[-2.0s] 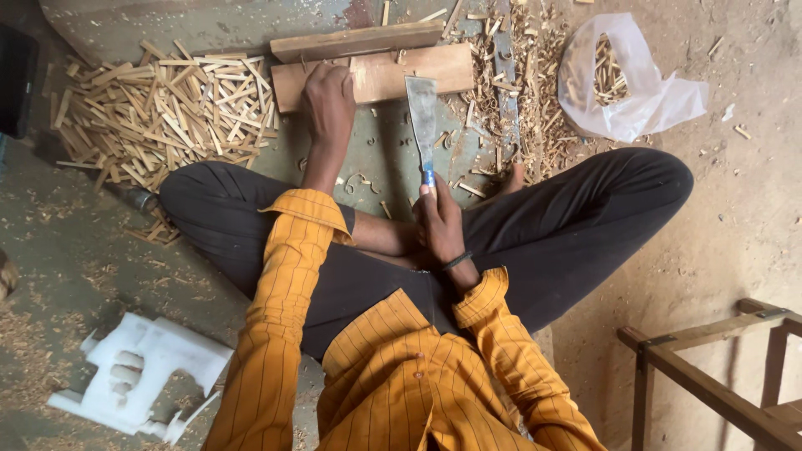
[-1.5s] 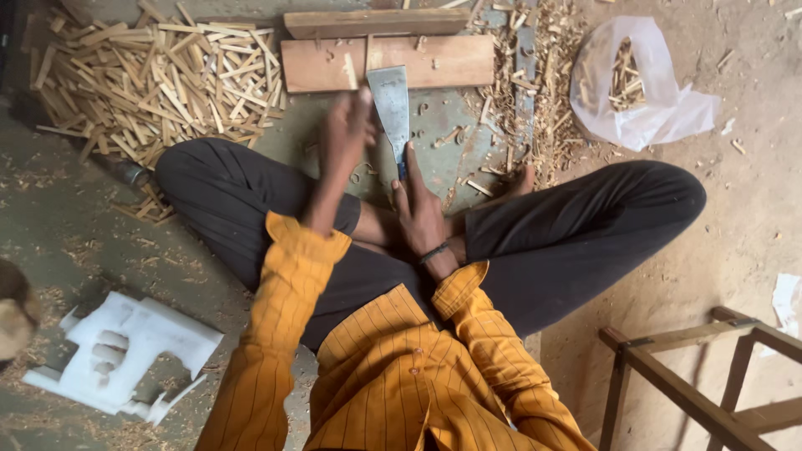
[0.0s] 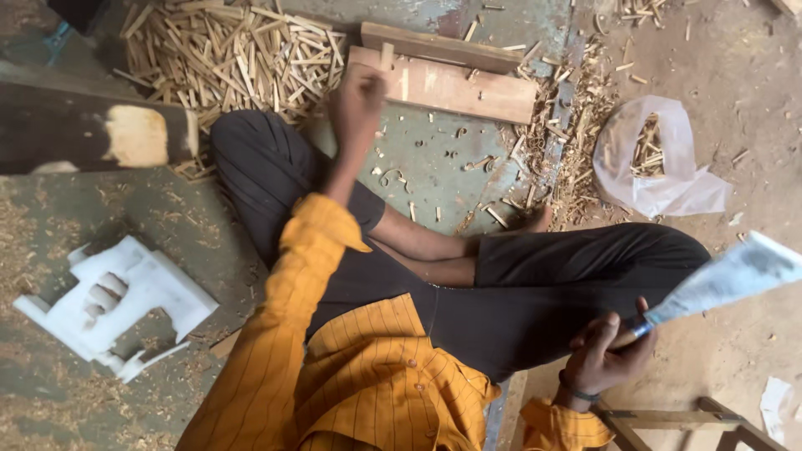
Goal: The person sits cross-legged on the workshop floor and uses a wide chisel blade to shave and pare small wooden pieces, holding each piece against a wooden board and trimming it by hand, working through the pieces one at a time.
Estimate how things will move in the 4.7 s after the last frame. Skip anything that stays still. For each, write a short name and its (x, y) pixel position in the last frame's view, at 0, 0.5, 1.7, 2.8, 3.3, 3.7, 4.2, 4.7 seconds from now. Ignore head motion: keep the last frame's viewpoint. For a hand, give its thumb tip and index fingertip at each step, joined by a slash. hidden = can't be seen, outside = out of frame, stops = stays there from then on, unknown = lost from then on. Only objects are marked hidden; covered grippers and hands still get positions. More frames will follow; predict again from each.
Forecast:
wide chisel with blue-banded handle: (702, 291) (713, 330) (699, 312) (726, 311) (718, 316) (696, 323) (681, 326) (694, 312)
thin wooden stick: (513, 48) (513, 48) (513, 48) (513, 48) (513, 48) (513, 48) (494, 35) (509, 3)
left hand: (380, 79)/(376, 76) (363, 109)/(368, 114) unknown
right hand: (612, 312)/(637, 295) (657, 337)/(663, 315) (642, 321)/(642, 303) (661, 317)/(668, 300) (649, 321)/(656, 308) (635, 329)/(636, 314) (630, 333)/(630, 319) (637, 319)/(641, 304)

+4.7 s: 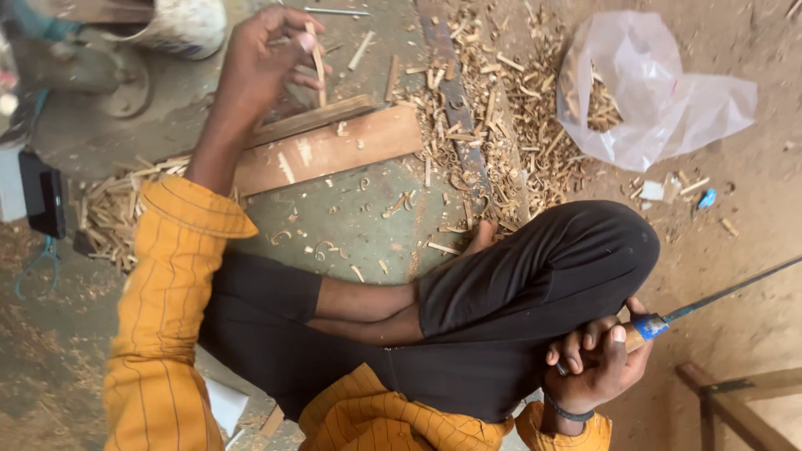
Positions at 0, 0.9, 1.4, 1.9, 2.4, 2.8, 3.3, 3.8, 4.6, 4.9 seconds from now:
wide chisel with blue-banded handle: (702, 302) (731, 306) (746, 298) (736, 306) (643, 286) (357, 205) (353, 197) (336, 172) (391, 205) (390, 205)
thin wooden stick: (316, 53) (318, 140) (327, 142) (315, 132) (320, 120) (320, 135) (320, 135) (320, 134) (321, 133) (316, 140)
left hand: (312, 42)/(315, 29) (321, 154)/(308, 151) (333, 161)/(312, 150) (322, 142)/(316, 146) (328, 125)/(319, 131) (353, 187)/(364, 194) (354, 202)/(376, 208) (339, 171)/(360, 182) (331, 137)/(320, 143) (329, 160)/(308, 150)
right hand: (622, 330)/(634, 301) (655, 325)/(670, 291) (672, 318)/(684, 284) (662, 322)/(676, 287) (550, 311)/(584, 285) (372, 261)/(383, 221) (362, 253)/(366, 216) (334, 224)/(343, 189) (399, 259)/(412, 224) (396, 260)/(408, 225)

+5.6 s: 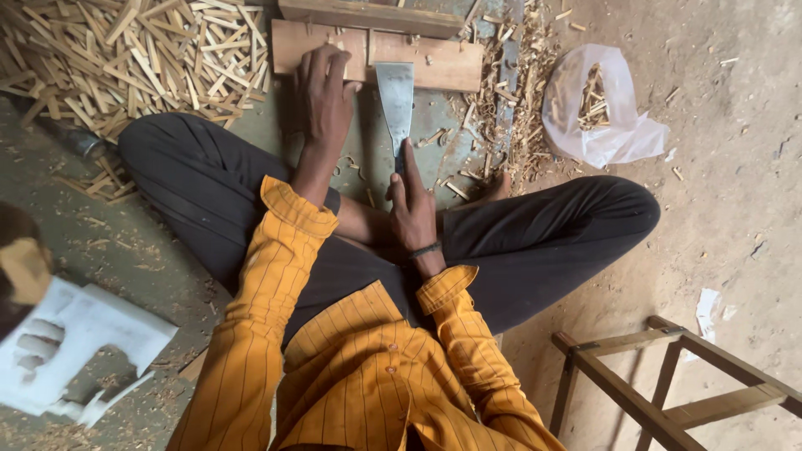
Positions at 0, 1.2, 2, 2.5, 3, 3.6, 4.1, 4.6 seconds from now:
wide chisel with blue-banded handle: (399, 123) (543, 107) (569, 128) (547, 125) (549, 129) (543, 127) (539, 128) (530, 132)
pale wooden stick: outside outside hidden hidden (414, 49) hidden hidden hidden
left hand: (361, 88)/(348, 57) (375, 47)/(360, 31) (378, 20)/(367, 13) unknown
right hand: (396, 177)/(412, 141) (517, 165)/(520, 138) (547, 168)/(539, 145) (532, 171)/(517, 147) (530, 172)/(517, 149) (520, 170)/(512, 147) (521, 175)/(510, 151) (520, 173)/(506, 150)

